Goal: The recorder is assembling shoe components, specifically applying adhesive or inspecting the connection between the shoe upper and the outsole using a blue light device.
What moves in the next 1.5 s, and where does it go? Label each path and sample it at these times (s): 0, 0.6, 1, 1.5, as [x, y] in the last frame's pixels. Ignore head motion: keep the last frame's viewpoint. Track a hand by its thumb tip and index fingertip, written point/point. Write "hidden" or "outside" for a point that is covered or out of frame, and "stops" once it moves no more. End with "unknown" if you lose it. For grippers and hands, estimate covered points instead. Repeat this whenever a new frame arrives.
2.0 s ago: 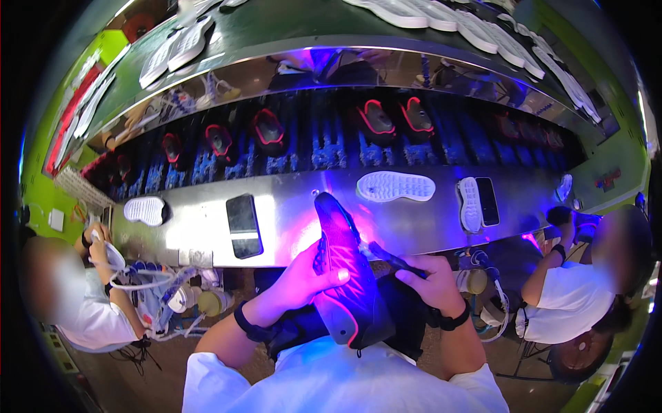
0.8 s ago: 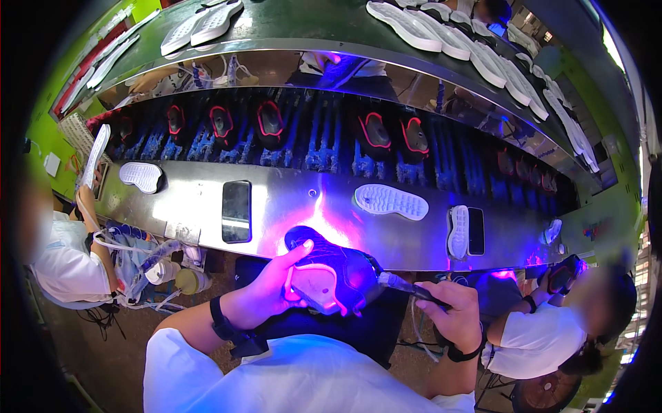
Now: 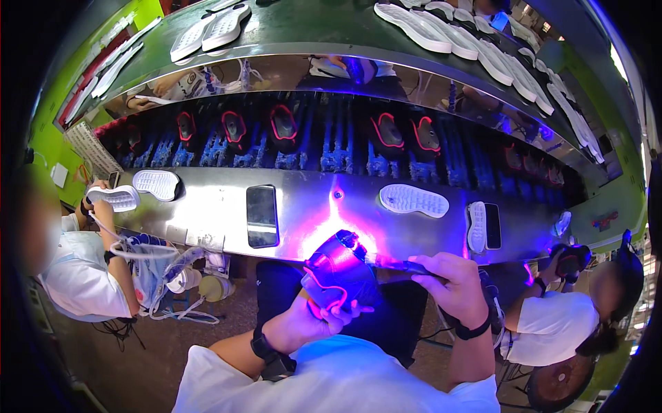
black glue brush: [408, 266] [413, 228] [412, 259] [429, 230]
black shoe upper with red trim: [339, 277] [369, 264] [354, 218] [314, 141]
left hand: [326, 265]/[371, 302] [354, 251]/[372, 244] [351, 236]/[347, 187] [329, 126]/[317, 128]
right hand: [417, 281]/[414, 258] [411, 252]/[415, 235] [415, 271]/[417, 260] [424, 248]/[426, 238]

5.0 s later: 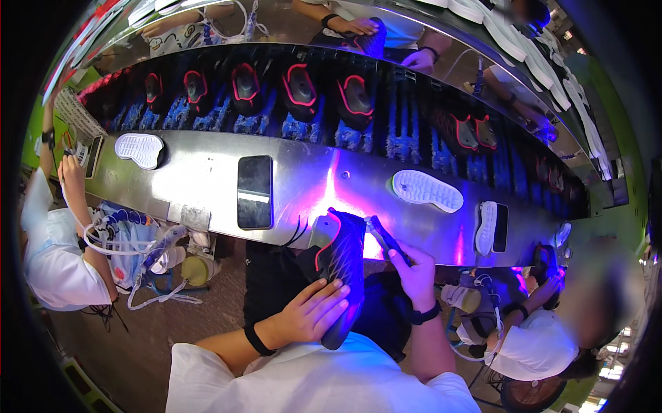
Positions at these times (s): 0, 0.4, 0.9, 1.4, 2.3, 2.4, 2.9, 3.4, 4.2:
black glue brush: [388, 241] [389, 262] [397, 266] [406, 288] [426, 319] [429, 324] [445, 318] [473, 298] [467, 248]
black shoe upper with red trim: [339, 274] [344, 272] [348, 272] [355, 269] [385, 268] [389, 266] [408, 266] [426, 250] [429, 212]
left hand: [334, 314]/[344, 298] [339, 315]/[351, 302] [347, 315]/[358, 301] [360, 314]/[373, 294] [407, 311]/[415, 274] [409, 308]/[417, 271] [427, 295]/[433, 257] [450, 282]/[458, 228] [411, 246]/[430, 179]
right hand: [391, 252]/[393, 240] [387, 274]/[386, 263] [396, 277]/[397, 264] [407, 301]/[406, 287] [421, 331]/[420, 318] [426, 332]/[424, 318] [440, 330]/[439, 316] [469, 311]/[477, 296] [458, 257]/[461, 245]

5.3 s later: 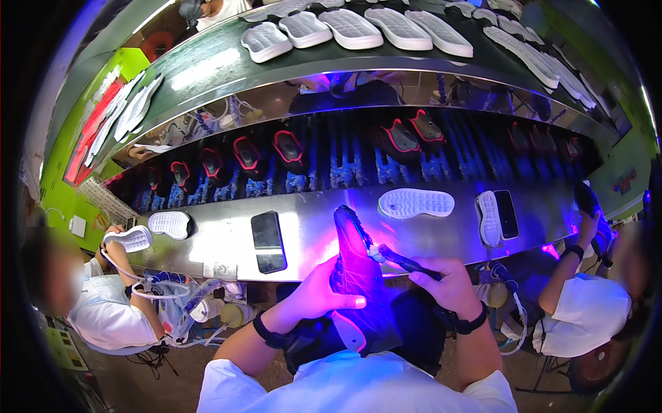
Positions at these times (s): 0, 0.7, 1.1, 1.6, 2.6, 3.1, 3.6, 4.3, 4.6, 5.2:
black glue brush: [405, 263] [426, 299] [438, 305] [463, 298] [467, 269] [443, 262] [447, 280] [453, 256] [474, 219] [462, 228]
black shoe upper with red trim: [358, 281] [370, 283] [368, 287] [379, 286] [392, 289] [380, 288] [380, 291] [378, 237] [344, 196] hidden
left hand: [366, 304]/[364, 259] [369, 280]/[365, 250] [363, 280]/[357, 250] [365, 266]/[369, 258] [368, 273]/[393, 283] [363, 283]/[408, 305] [389, 284]/[432, 305] [378, 246]/[368, 204] [341, 179]/[332, 174] [321, 129]/[314, 121]
right hand: [410, 276]/[409, 262] [432, 310]/[429, 296] [444, 315]/[440, 301] [467, 312]/[467, 293] [479, 278]/[477, 258] [452, 272]/[447, 252] [451, 287]/[446, 272] [453, 268]/[452, 259] [469, 236]/[468, 228] [458, 246]/[459, 234]

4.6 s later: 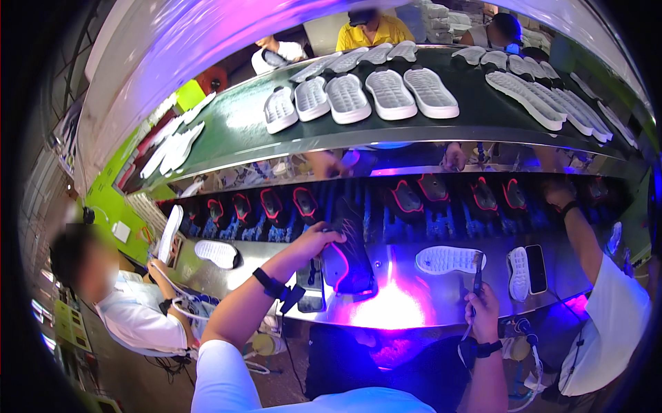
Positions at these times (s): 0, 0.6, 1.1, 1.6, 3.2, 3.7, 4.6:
black glue brush: [478, 279] [467, 287] [469, 286] [471, 288] [446, 310] [453, 325] [460, 344]
black shoe upper with red trim: [432, 188] [432, 188] [432, 188] [432, 188] [404, 340] [407, 341] [416, 338]
left hand: [344, 235]/[341, 229] [347, 182]/[341, 174] [396, 179]/[388, 173] [425, 166]/[420, 157] [400, 374]/[405, 355] [398, 372]/[407, 356] [416, 371]/[422, 350]
right hand: [470, 296]/[472, 287] [460, 305]/[464, 292] [461, 301]/[466, 288] [464, 302]/[470, 289] [447, 320]/[451, 310] [451, 335]/[451, 324] [460, 355]/[459, 345]

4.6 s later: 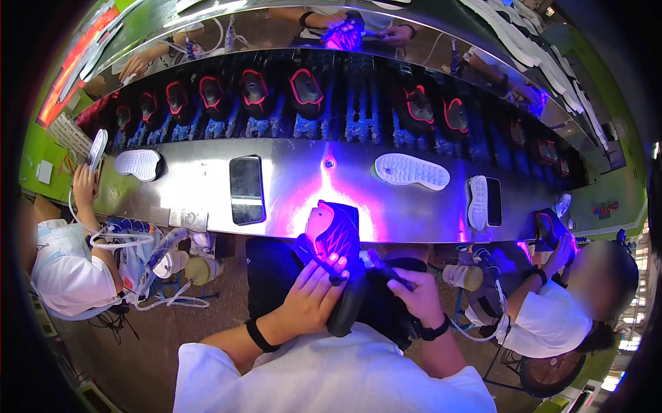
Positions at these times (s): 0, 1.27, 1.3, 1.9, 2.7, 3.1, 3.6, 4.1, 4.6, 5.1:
black glue brush: [388, 271] [423, 295] [424, 295] [451, 297] [475, 231] [454, 229] [457, 219] [451, 224] [455, 231] [456, 268]
black shoe upper with red trim: [336, 258] [367, 253] [369, 253] [398, 240] [409, 201] [401, 202] [405, 234] [410, 242] [416, 243] [412, 250]
left hand: [337, 300]/[343, 274] [396, 295]/[388, 253] [397, 294]/[390, 251] [427, 270]/[420, 221] [436, 230]/[422, 172] [385, 233]/[401, 170] [407, 285]/[407, 213] [422, 267]/[412, 218] [429, 246]/[419, 219] [424, 250]/[410, 218]
right hand: [388, 284]/[387, 271] [419, 305]/[415, 292] [420, 306]/[416, 293] [443, 312]/[447, 298] [473, 248]/[480, 228] [450, 242]/[453, 228] [461, 237]/[460, 219] [454, 239]/[450, 226] [455, 245]/[455, 231] [459, 279]/[457, 264]

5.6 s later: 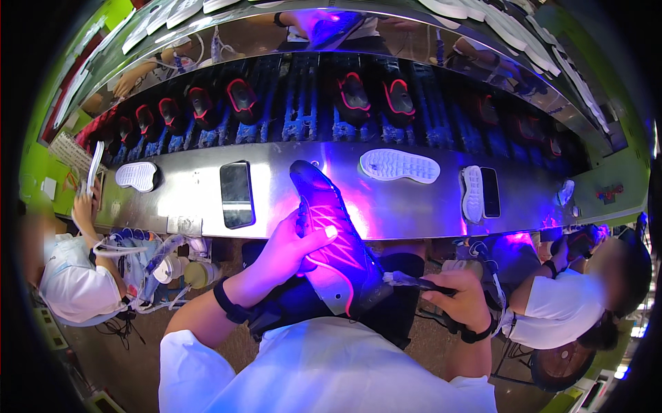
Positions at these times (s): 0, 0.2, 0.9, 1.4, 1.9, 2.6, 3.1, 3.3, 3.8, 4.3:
black glue brush: [418, 283] [428, 277] [431, 247] [402, 231] [409, 223] [447, 198] [441, 200] [439, 200] [439, 203] [443, 200]
black shoe upper with red trim: [333, 243] [340, 241] [346, 256] [329, 251] [344, 250] [301, 135] hidden hidden hidden hidden
black shoe upper with red trim: [399, 99] [399, 99] [399, 99] [399, 99] [399, 99] [399, 99] [399, 99] [399, 99] [399, 99] [395, 118]
left hand: [330, 231]/[326, 212] [333, 218]/[333, 211] [320, 233]/[346, 235] [319, 242]/[367, 264] [326, 221]/[353, 220] [302, 111]/[289, 117] [307, 70]/[298, 61] [349, 89]/[341, 81] [350, 81]/[344, 73] [380, 89]/[381, 93]
right hand: [423, 299]/[423, 280] [431, 292]/[432, 272] [444, 263]/[443, 238] [412, 245]/[408, 219] [409, 239]/[409, 220] [443, 217]/[442, 208] [435, 216]/[436, 205] [434, 217]/[435, 204] [433, 221]/[438, 204] [438, 215]/[441, 203]

